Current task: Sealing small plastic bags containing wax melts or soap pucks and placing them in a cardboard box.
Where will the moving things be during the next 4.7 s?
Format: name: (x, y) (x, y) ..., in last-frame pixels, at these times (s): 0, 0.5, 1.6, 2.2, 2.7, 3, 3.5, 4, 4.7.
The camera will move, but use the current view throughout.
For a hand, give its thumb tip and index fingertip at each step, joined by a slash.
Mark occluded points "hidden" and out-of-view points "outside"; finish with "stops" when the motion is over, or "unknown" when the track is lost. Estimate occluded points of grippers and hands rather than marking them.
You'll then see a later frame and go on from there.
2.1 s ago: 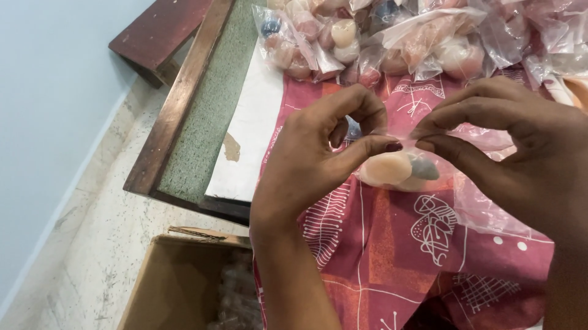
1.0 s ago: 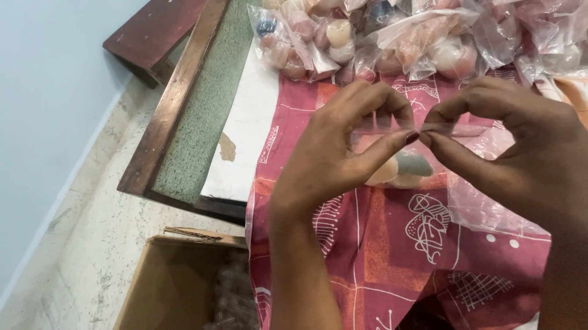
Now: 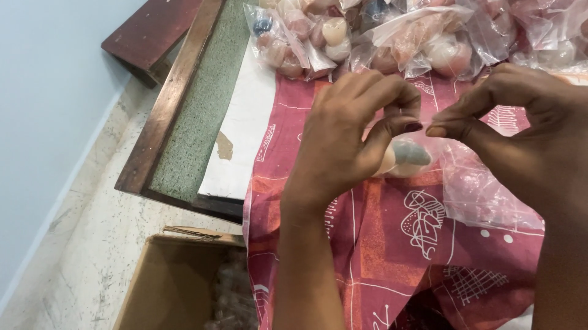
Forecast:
small clear zip bag of cream and blue-green wax melts: (404, 152) (400, 153) (460, 146) (457, 148) (463, 147) (496, 138) (489, 144) (485, 148) (483, 151)
left hand: (412, 123)/(409, 106) (415, 132)/(406, 113) (454, 110)/(438, 91) (453, 116)/(442, 97) (471, 113)/(462, 94) (498, 102)/(513, 83) (511, 113)/(493, 76) (518, 116)/(487, 82) (481, 88)/(470, 23)
right hand: (434, 128)/(453, 124) (439, 133)/(445, 124) (496, 118)/(497, 102) (497, 119)/(499, 102) (505, 124)/(504, 100) (555, 101)/(543, 91) (574, 106)/(574, 80) (533, 130)/(529, 117) (488, 103)/(486, 72)

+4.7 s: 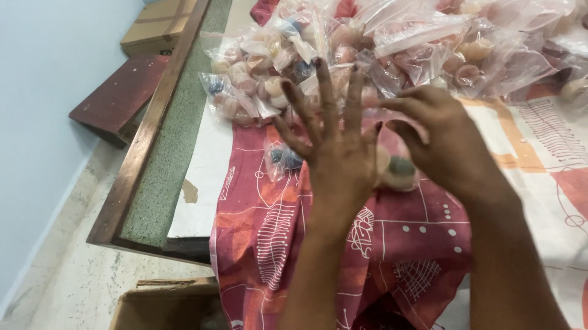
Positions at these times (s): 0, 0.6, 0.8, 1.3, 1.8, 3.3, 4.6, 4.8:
small clear zip bag of cream and blue-green wax melts: (397, 168) (397, 168) (397, 168) (397, 168) (397, 168) (397, 168) (365, 140) (361, 135)
left hand: (378, 123)/(357, 81) (384, 132)/(365, 77) (392, 135)/(375, 84) (397, 141)/(393, 90) (398, 134)/(396, 88) (350, 94)/(345, 89) (353, 109)/(358, 93) (352, 100)/(347, 91)
right hand: (390, 132)/(384, 110) (380, 130)/(396, 68) (389, 135)/(399, 77) (397, 135)/(409, 78) (408, 124)/(406, 96) (405, 214)/(378, 138) (360, 89)/(359, 94) (369, 109)/(360, 102)

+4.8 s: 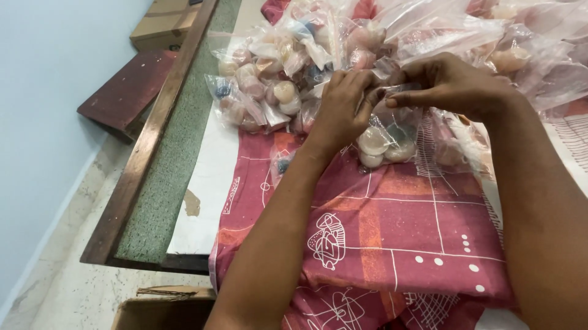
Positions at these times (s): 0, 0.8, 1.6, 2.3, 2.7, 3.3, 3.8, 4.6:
small clear zip bag of cream and blue-green wax melts: (388, 133) (389, 125) (384, 118) (379, 114) (379, 114) (378, 112) (381, 112) (390, 110)
left hand: (379, 95)/(375, 86) (382, 105)/(380, 87) (375, 99)/(375, 81) (373, 95)/(369, 84) (365, 90)/(364, 82) (361, 88)/(355, 89) (362, 88)/(352, 73) (371, 95)/(378, 85)
right hand: (398, 105)/(388, 98) (397, 103)/(389, 92) (400, 98)/(392, 85) (402, 99)/(401, 94) (403, 94)/(403, 90) (403, 93)/(401, 89) (406, 92)/(403, 81) (407, 79)/(400, 63)

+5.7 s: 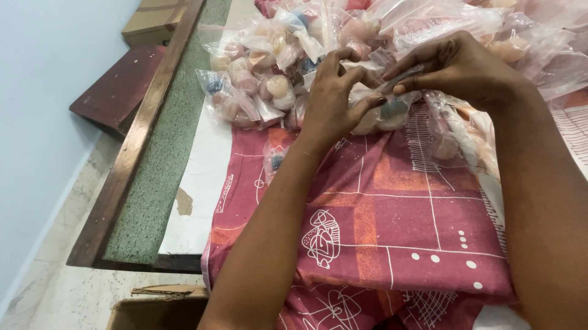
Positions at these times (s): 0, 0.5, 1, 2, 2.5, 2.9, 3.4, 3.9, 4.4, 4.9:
small clear zip bag of cream and blue-green wax melts: (386, 108) (381, 110) (379, 106) (381, 103) (380, 105) (379, 105) (379, 105) (374, 110) (377, 107) (384, 108)
left hand: (380, 103)/(372, 85) (378, 89)/(373, 80) (368, 86)/(361, 57) (374, 82)/(368, 73) (373, 83)/(365, 73) (369, 83)/(359, 77) (365, 83)/(361, 72) (373, 89)/(373, 70) (373, 88)/(370, 77) (364, 83)/(361, 75)
right hand: (403, 87)/(391, 77) (395, 87)/(390, 77) (390, 91)/(378, 66) (388, 81)/(382, 63) (386, 85)/(380, 68) (390, 85)/(392, 77) (393, 88)/(395, 83) (390, 97)/(389, 93) (400, 89)/(393, 80) (405, 92)/(403, 82)

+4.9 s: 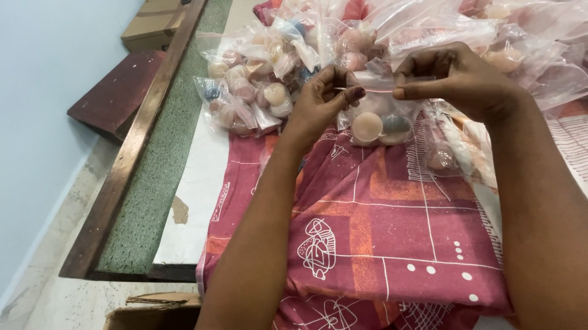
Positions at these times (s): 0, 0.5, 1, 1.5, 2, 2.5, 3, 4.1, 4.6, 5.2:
small clear zip bag of cream and blue-green wax melts: (379, 115) (379, 116) (380, 115) (381, 115) (379, 117) (378, 120) (374, 115) (384, 111) (380, 111) (398, 106)
left hand: (359, 91)/(356, 82) (356, 93)/(352, 87) (360, 93)/(344, 88) (367, 96)/(355, 88) (372, 101)/(358, 94) (380, 108)/(375, 89) (369, 97)/(364, 94) (356, 78)/(347, 52) (360, 75)/(351, 70) (392, 105)/(388, 78)
right hand: (400, 99)/(398, 90) (397, 102)/(394, 89) (397, 102)/(393, 90) (400, 100)/(395, 89) (398, 99)/(393, 86) (394, 105)/(389, 96) (398, 99)/(406, 94) (399, 88)/(401, 81) (395, 91)/(397, 71) (406, 73)/(404, 47)

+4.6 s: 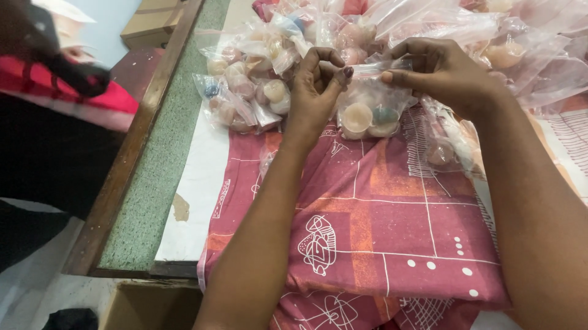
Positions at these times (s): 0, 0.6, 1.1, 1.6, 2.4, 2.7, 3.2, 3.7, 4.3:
small clear zip bag of cream and blue-green wax melts: (371, 105) (389, 98) (381, 91) (359, 78) (369, 70) (364, 60) (364, 67) (363, 68) (362, 74)
left hand: (349, 69)/(340, 64) (383, 98)/(377, 71) (371, 93)/(377, 71) (351, 75)/(344, 44) (373, 95)/(348, 51) (364, 84)/(349, 57) (365, 83)/(350, 65) (364, 86)/(347, 62) (366, 86)/(335, 37)
right hand: (385, 83)/(386, 63) (395, 64)/(392, 38) (392, 61)/(389, 49) (375, 102)/(364, 53) (381, 88)/(389, 53) (381, 82)/(383, 46) (388, 88)/(381, 65) (386, 89)/(379, 65) (409, 52)/(387, 52)

